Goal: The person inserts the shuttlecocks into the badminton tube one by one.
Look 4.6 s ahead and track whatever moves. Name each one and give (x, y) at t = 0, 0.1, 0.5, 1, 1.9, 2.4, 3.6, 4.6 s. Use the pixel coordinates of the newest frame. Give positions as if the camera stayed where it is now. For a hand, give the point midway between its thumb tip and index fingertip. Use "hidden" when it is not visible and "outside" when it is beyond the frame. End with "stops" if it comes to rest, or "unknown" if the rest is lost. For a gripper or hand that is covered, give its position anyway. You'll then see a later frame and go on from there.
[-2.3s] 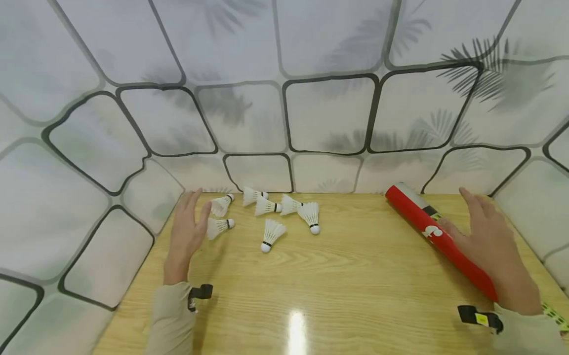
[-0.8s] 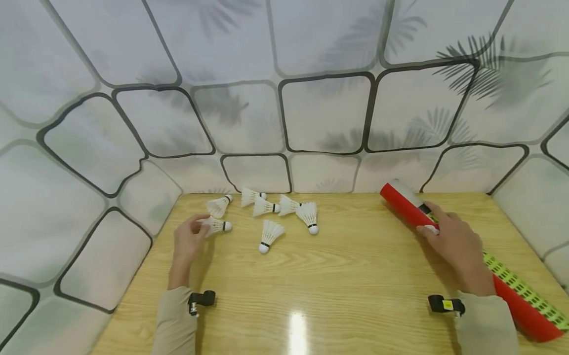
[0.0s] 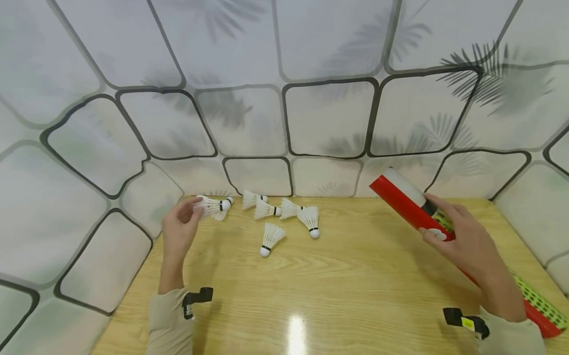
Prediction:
red and green badminton tube: (461, 249) (458, 247) (445, 242) (435, 236) (407, 237) (395, 237) (393, 243) (392, 246)
white feather shuttlecock: (213, 205) (215, 203) (220, 200) (239, 188) (265, 189) (280, 193) (297, 196) hidden
left hand: (202, 203) (204, 201) (208, 196) (227, 186) (252, 188) (269, 192) (289, 198) (309, 205)
right hand: (423, 213) (421, 213) (410, 214) (405, 217) (379, 225) (371, 228) (364, 230) (362, 229)

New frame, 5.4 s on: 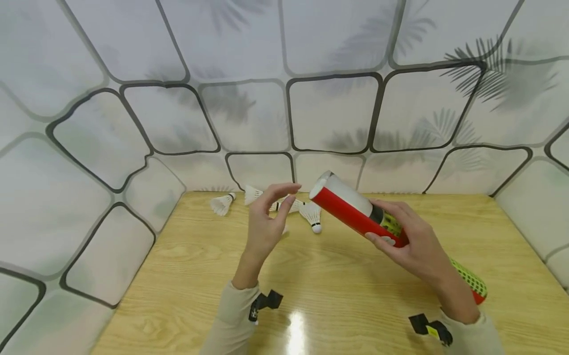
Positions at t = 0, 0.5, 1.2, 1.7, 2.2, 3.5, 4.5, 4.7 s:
red and green badminton tube: (398, 236) (411, 231) (413, 232) (415, 232) (414, 233) (401, 237) stops
white feather shuttlecock: (284, 230) (284, 230) (275, 237) (289, 225) (289, 209) (315, 183) (330, 188) (333, 183)
left hand: (297, 192) (283, 207) (279, 217) (283, 210) (276, 196) (279, 182) (308, 196) (313, 198)
right hand: (370, 219) (382, 215) (385, 214) (387, 214) (386, 214) (369, 223) (364, 225) (364, 224)

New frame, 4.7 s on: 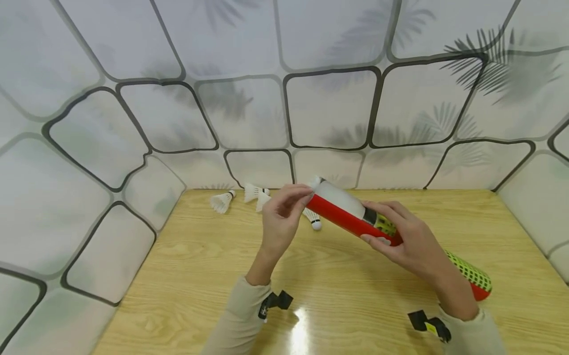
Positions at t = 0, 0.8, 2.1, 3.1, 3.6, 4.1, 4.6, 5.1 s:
red and green badminton tube: (397, 237) (400, 235) (426, 227) (430, 230) (433, 230) (422, 233) (415, 234) (407, 236)
white feather shuttlecock: (313, 219) (313, 219) (314, 213) (313, 212) (303, 198) (290, 183) (290, 180) (296, 181)
left hand: (310, 196) (312, 199) (311, 201) (309, 203) (298, 192) (280, 183) (277, 181) (284, 184)
right hand: (363, 222) (365, 222) (397, 210) (402, 209) (404, 209) (393, 213) (385, 216) (374, 221)

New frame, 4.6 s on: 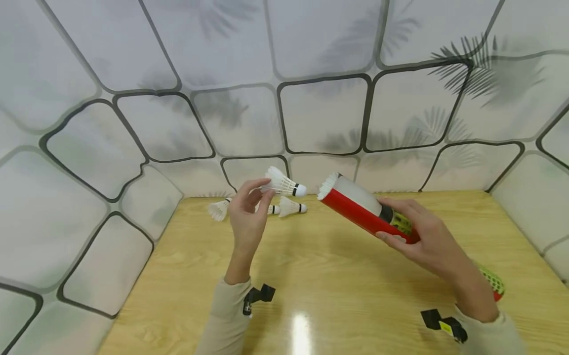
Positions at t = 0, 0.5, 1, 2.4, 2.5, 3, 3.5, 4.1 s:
red and green badminton tube: (410, 236) (401, 237) (398, 242) (399, 240) (398, 240) (399, 240) (405, 241) (408, 240)
white feather shuttlecock: (284, 184) (291, 186) (301, 194) hidden hidden hidden hidden hidden
left hand: (272, 186) (280, 189) (293, 195) (311, 205) (310, 205) (309, 205) (283, 190) (240, 197)
right hand: (379, 219) (369, 224) (363, 225) (361, 227) (360, 227) (361, 227) (370, 224) (374, 221)

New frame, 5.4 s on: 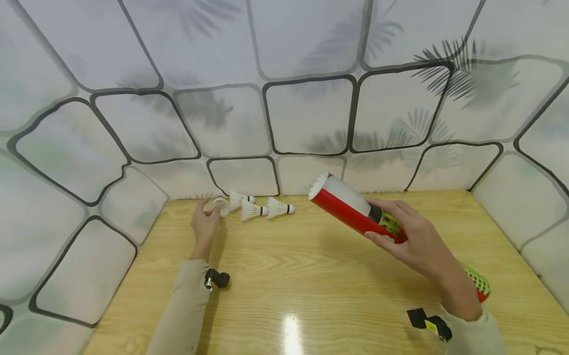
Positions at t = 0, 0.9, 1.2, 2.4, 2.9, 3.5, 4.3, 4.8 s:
red and green badminton tube: (400, 236) (399, 236) (400, 235) (394, 238) (392, 239) (384, 241) (380, 244) (380, 244)
white feather shuttlecock: (215, 205) (204, 207) (207, 202) (232, 190) (235, 192) (251, 196) (268, 204) (274, 202)
left hand: (213, 203) (200, 207) (202, 203) (227, 189) (237, 191) (258, 196) (280, 205) (287, 208)
right hand: (368, 219) (367, 219) (368, 218) (363, 220) (359, 222) (351, 227) (345, 230) (343, 232)

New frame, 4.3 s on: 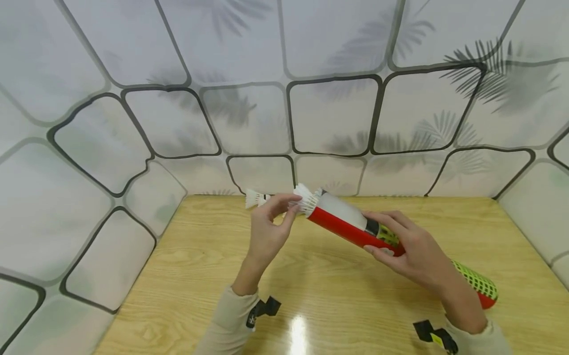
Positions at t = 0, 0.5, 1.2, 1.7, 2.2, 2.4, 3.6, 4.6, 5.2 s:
red and green badminton tube: (402, 248) (402, 248) (403, 246) (404, 249) (408, 247) (412, 246) (423, 244) (422, 244) (417, 245)
white feather shuttlecock: (298, 207) (298, 207) (298, 207) (298, 207) (298, 207) (298, 207) (298, 208) (295, 197) (280, 188)
left hand: (300, 204) (308, 207) (312, 208) (312, 207) (294, 198) (284, 196) (295, 206) (287, 195) (273, 188)
right hand: (365, 233) (363, 234) (364, 233) (362, 234) (372, 229) (377, 227) (388, 223) (386, 224) (382, 225)

